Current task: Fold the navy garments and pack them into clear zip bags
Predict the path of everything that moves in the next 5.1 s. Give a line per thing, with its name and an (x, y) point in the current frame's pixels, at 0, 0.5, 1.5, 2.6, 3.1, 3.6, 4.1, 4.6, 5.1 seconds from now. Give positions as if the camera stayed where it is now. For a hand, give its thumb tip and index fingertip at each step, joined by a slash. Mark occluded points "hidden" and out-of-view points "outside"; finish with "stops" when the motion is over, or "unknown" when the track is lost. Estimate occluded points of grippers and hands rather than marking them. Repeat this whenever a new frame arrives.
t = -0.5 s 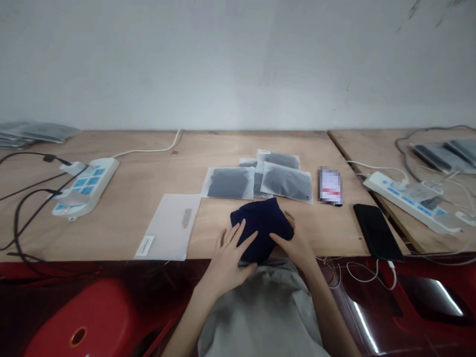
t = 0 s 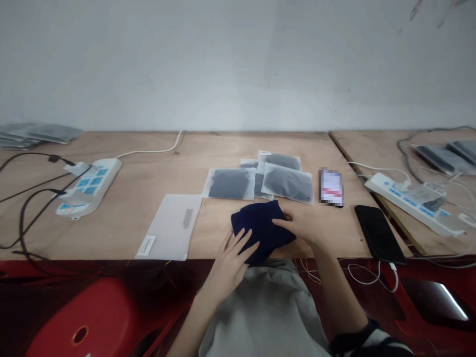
navy garment: (262, 228) (253, 222) (259, 237) (264, 231) (276, 238) (266, 232) (250, 234) (244, 239) (241, 242)
clear zip bag with white label: (170, 226) (170, 226) (170, 226) (169, 225) (192, 221) (222, 201) (225, 194) (223, 194) (222, 196)
left hand: (239, 260)/(260, 244) (238, 218)/(238, 218) (240, 224)/(241, 221) (188, 231)/(185, 229) (196, 241)/(202, 234) (220, 226)/(225, 209) (224, 220)/(226, 202) (214, 227)/(227, 200) (209, 234)/(223, 208)
right hand: (272, 217)/(270, 216) (288, 221)/(275, 219) (286, 220)/(279, 218) (279, 220)/(278, 214) (284, 223)/(277, 211) (260, 211)/(249, 210) (240, 212)/(226, 210) (230, 215)/(221, 214) (227, 219)/(220, 219)

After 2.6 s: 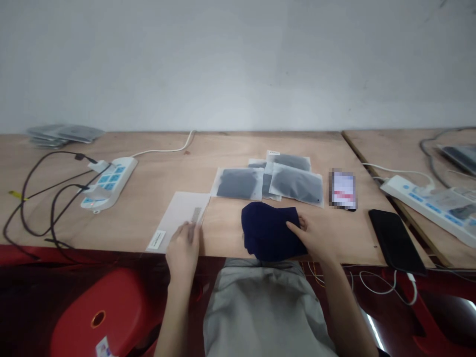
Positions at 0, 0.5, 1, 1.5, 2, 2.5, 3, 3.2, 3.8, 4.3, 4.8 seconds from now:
navy garment: (271, 231) (283, 239) (273, 233) (257, 234) (251, 238) (248, 241) (252, 243) stops
clear zip bag with white label: (179, 221) (201, 218) (230, 200) (233, 193) (230, 193) (230, 195) (226, 199) (226, 199) (220, 200) (223, 204) (228, 202)
left hand: (197, 227)/(194, 225) (205, 238)/(210, 231) (227, 224)/(233, 208) (231, 218)/(234, 201) (222, 225)/(235, 199) (217, 231)/(231, 207) (231, 225)/(232, 214) (232, 222)/(233, 213) (226, 220)/(230, 213) (224, 226)/(232, 218) (222, 224)/(229, 221)
right hand: (287, 221)/(286, 214) (292, 224)/(284, 212) (267, 211)/(256, 210) (247, 211)/(234, 209) (237, 213)/(228, 212) (235, 218)/(227, 218) (254, 216)/(244, 214) (253, 216)/(242, 216) (239, 214)/(235, 210) (245, 213)/(240, 212) (248, 209)/(247, 211)

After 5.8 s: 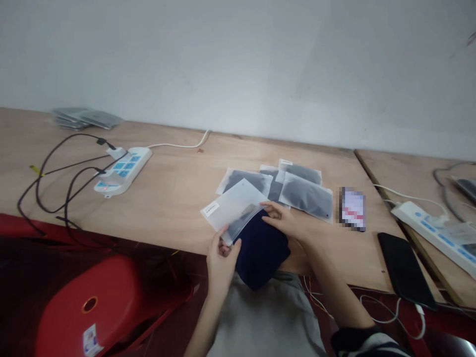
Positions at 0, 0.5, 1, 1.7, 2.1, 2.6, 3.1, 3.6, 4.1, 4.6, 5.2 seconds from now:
navy garment: (260, 249) (260, 251) (257, 252) (260, 242) (263, 238) (266, 252) (266, 257) (267, 258) (265, 258) (265, 240) (269, 235)
clear zip bag with white label: (235, 209) (233, 210) (239, 211) (255, 203) (255, 204) (260, 209) (262, 206) (263, 213) (259, 215) (241, 205) (244, 207)
left hand: (239, 238)/(228, 227) (237, 239)/(232, 230) (234, 236)/(229, 230) (241, 218)/(239, 214) unknown
right hand: (264, 218)/(260, 205) (261, 218)/(260, 207) (262, 220)/(262, 212) (287, 217)/(275, 214) (292, 221)/(275, 211) (278, 233)/(279, 217) (283, 241)/(283, 219) (284, 243)/(285, 222) (280, 238)/(283, 229) (280, 222)/(285, 213) (278, 224)/(279, 213)

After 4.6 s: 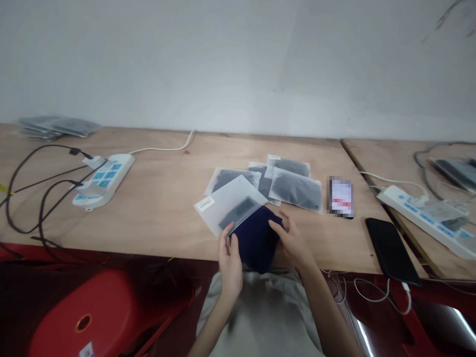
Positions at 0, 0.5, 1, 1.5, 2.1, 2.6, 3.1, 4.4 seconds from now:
navy garment: (257, 239) (261, 233) (265, 234) (261, 233) (260, 239) (258, 210) (263, 208) (268, 214)
clear zip bag with white label: (231, 205) (234, 207) (234, 208) (234, 205) (243, 205) (251, 203) (262, 208) (269, 216)
left hand: (233, 233)/(231, 224) (238, 239)/(231, 225) (245, 233)/(240, 225) (247, 221)/(250, 218) (254, 225)/(257, 225) (256, 219)/(259, 215) (271, 226)/(280, 211) (258, 233)/(272, 213)
right hand: (271, 219)/(276, 209) (268, 222)/(270, 210) (270, 218)/(272, 209) (262, 228)/(267, 205) (256, 224)/(253, 214) (253, 214)/(256, 196) (260, 227)/(264, 206) unknown

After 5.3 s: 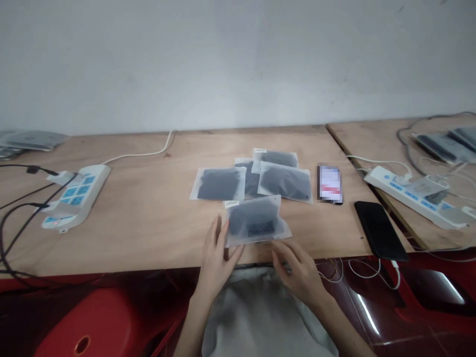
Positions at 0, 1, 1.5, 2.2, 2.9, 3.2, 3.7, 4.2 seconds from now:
left hand: (239, 245)/(229, 220) (248, 234)/(255, 212) (244, 232)/(252, 235) (248, 235)/(253, 218) (219, 235)/(215, 234) (227, 238)/(225, 253) (245, 248)/(241, 260) (231, 250)/(227, 262)
right hand: (276, 255)/(268, 240) (279, 230)/(268, 217) (281, 235)/(271, 233) (269, 239)/(264, 220) (301, 231)/(297, 223) (266, 242)/(263, 249) (245, 251)/(248, 264) (294, 229)/(292, 241)

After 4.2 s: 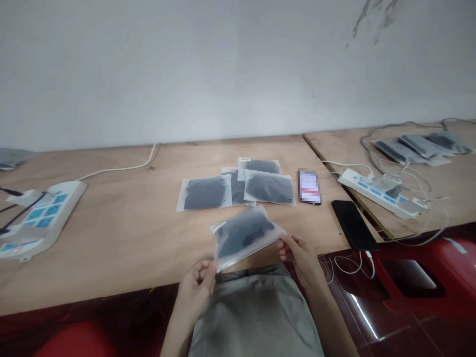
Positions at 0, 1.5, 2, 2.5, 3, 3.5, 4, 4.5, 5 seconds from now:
navy garment: (245, 234) (241, 226) (239, 235) (237, 239) (239, 240) (239, 240) (237, 235) (211, 207) (216, 189)
clear zip bag with white label: (246, 237) (241, 227) (239, 238) (239, 241) (241, 242) (240, 242) (239, 237) (211, 209) (216, 191)
packed zip bag with dark garment: (205, 192) (205, 192) (205, 192) (204, 197) (196, 182) (210, 169) (208, 160) stops
left hand: (220, 260)/(216, 274) (241, 240)/(248, 222) (210, 226)/(211, 223) (187, 192)/(183, 198) (179, 183)/(178, 186) (201, 164)/(195, 171) (203, 188)/(199, 188) (194, 200)/(194, 200) (200, 180)/(193, 174)
right hand: (280, 232)/(279, 244) (242, 248)/(229, 240) (263, 230)/(265, 221) (259, 228)/(260, 228) (262, 228)/(262, 223) (262, 227)/(263, 224) (261, 223)/(258, 227) (236, 196)/(239, 207) (236, 182)/(233, 181)

